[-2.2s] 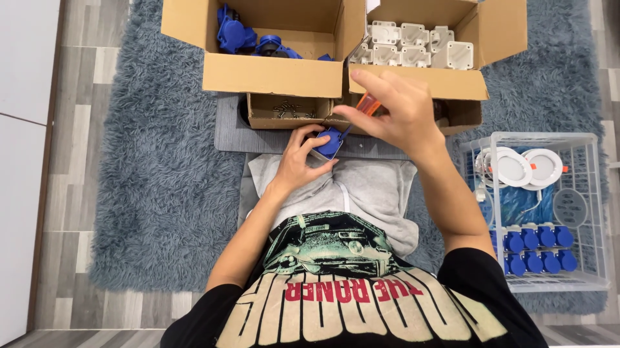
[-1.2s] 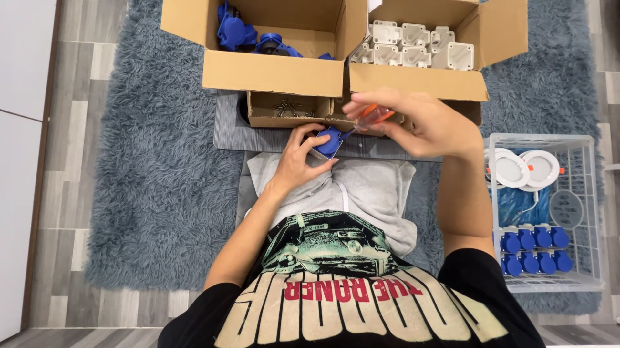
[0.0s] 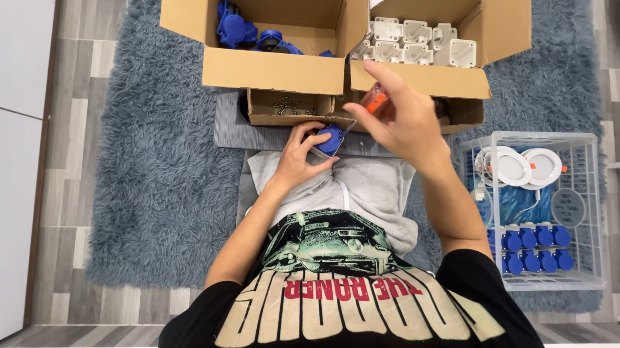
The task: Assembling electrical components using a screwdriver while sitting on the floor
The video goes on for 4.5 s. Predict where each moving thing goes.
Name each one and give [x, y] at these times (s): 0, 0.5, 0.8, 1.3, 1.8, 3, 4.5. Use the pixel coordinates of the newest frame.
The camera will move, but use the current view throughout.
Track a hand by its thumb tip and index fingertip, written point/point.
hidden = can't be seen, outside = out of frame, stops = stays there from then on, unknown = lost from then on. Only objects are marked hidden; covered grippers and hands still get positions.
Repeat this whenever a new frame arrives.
orange-handled screwdriver: [369, 103] [358, 99] [345, 102] [358, 105] [399, 109] [417, 122] [377, 104]
small metal screw: hidden hidden hidden hidden [307, 117] [326, 145] hidden
left hand: [335, 159]/[329, 136] [337, 157]/[330, 134] [335, 156]/[329, 136] [332, 154]/[319, 135] [311, 125]/[312, 108] [325, 147]/[328, 142] [341, 158]/[331, 135]
right hand: [349, 105]/[371, 62] [355, 102]/[384, 77] [338, 105]/[356, 87] [356, 106]/[380, 86] [422, 105]/[450, 89] [435, 122]/[488, 82] [370, 109]/[390, 68]

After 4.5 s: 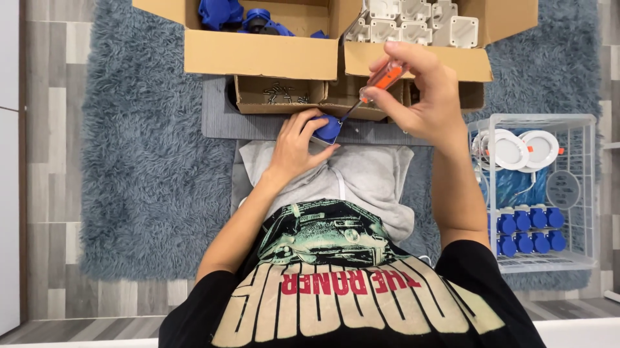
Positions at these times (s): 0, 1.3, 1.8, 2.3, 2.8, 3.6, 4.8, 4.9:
right hand: [366, 92]/[388, 47] [382, 103]/[366, 57] [343, 87]/[362, 40] [349, 83]/[366, 44] [376, 109]/[367, 62] [355, 98]/[361, 54] [372, 97]/[362, 51] [360, 94]/[362, 50]

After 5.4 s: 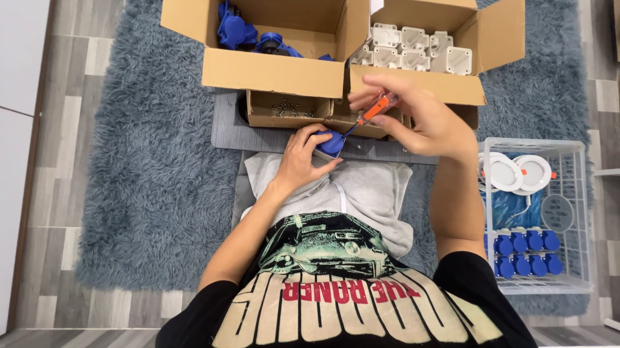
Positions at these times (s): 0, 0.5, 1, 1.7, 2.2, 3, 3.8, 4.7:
orange-handled screwdriver: [370, 112] [373, 104] [394, 105] [354, 107] [360, 111] [392, 126] [405, 120] [410, 132]
small metal screw: hidden hidden hidden hidden hidden [302, 125] [312, 111] [312, 133]
left hand: [338, 160]/[328, 135] [338, 160]/[328, 135] [338, 161]/[331, 136] [339, 161]/[330, 140] [329, 154]/[317, 135] [300, 134]/[300, 115] [303, 105]/[310, 106] [308, 132]/[316, 130]
right hand: [377, 122]/[368, 79] [357, 102]/[379, 61] [403, 103]/[437, 59] [351, 111]/[369, 96] [360, 114]/[377, 97] [416, 127]/[446, 115] [433, 123]/[462, 114] [443, 134]/[471, 121]

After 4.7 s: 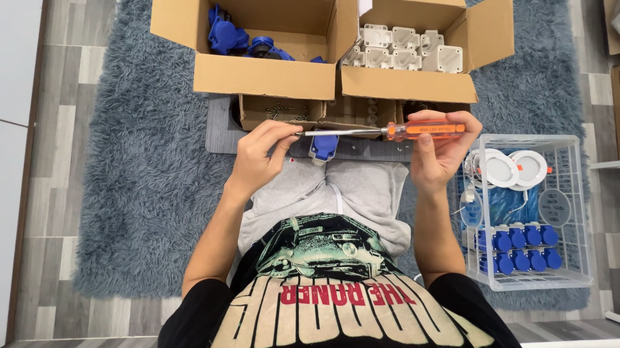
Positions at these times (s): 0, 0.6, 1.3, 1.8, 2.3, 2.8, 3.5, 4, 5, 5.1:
orange-handled screwdriver: [395, 130] [397, 138] [372, 105] [353, 104] [351, 103] [351, 99] [356, 102] [352, 107] [355, 96] [354, 98]
small metal screw: [297, 133] [314, 158] [319, 138] hidden hidden hidden hidden hidden hidden hidden
left hand: [293, 133]/[301, 131] [317, 166]/[318, 154] [326, 164]/[318, 139] [324, 158]/[318, 134] stops
right hand: [428, 131]/[455, 118] [419, 136]/[466, 105] [383, 96]/[405, 67] [356, 111]/[363, 70] [351, 107]/[349, 60] [332, 94]/[352, 56] [342, 94]/[357, 65] [346, 116]/[345, 72] [331, 87]/[346, 52] [331, 91]/[347, 52]

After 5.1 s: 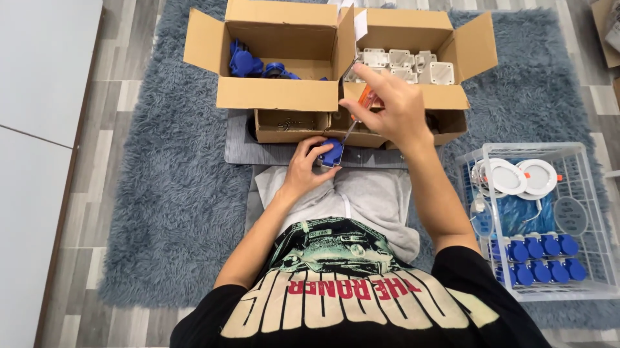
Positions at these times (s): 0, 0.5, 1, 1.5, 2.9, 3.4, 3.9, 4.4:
orange-handled screwdriver: [361, 104] [358, 106] [358, 121] [362, 114] [347, 123] [369, 123] [380, 122] [388, 125]
left hand: [339, 167]/[332, 145] [337, 168]/[331, 145] [335, 169]/[329, 147] [337, 167]/[330, 145] [331, 163]/[321, 140] [306, 130]/[298, 111] [302, 124]/[305, 118] [296, 122]/[302, 118]
right hand: [341, 100]/[353, 66] [350, 113]/[353, 76] [366, 128]/[352, 95] [357, 109]/[368, 75] [349, 126]/[362, 112] [390, 124]/[410, 111] [404, 121]/[426, 111] [422, 125]/[440, 116]

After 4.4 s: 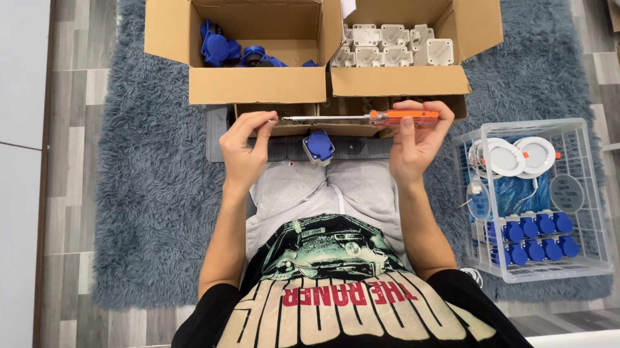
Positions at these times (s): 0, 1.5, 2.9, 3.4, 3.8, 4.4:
orange-handled screwdriver: [374, 117] [392, 123] [347, 117] [347, 118] [350, 119] [344, 119]
small metal screw: [285, 118] [332, 152] hidden hidden hidden hidden
left hand: [272, 118]/[279, 114] [325, 167]/[317, 143] [326, 163]/[320, 143] stops
right hand: [411, 117]/[430, 106] [413, 113]/[449, 89] [350, 131]/[346, 89] [356, 127]/[338, 85] [330, 115]/[339, 88] [331, 123]/[329, 97]

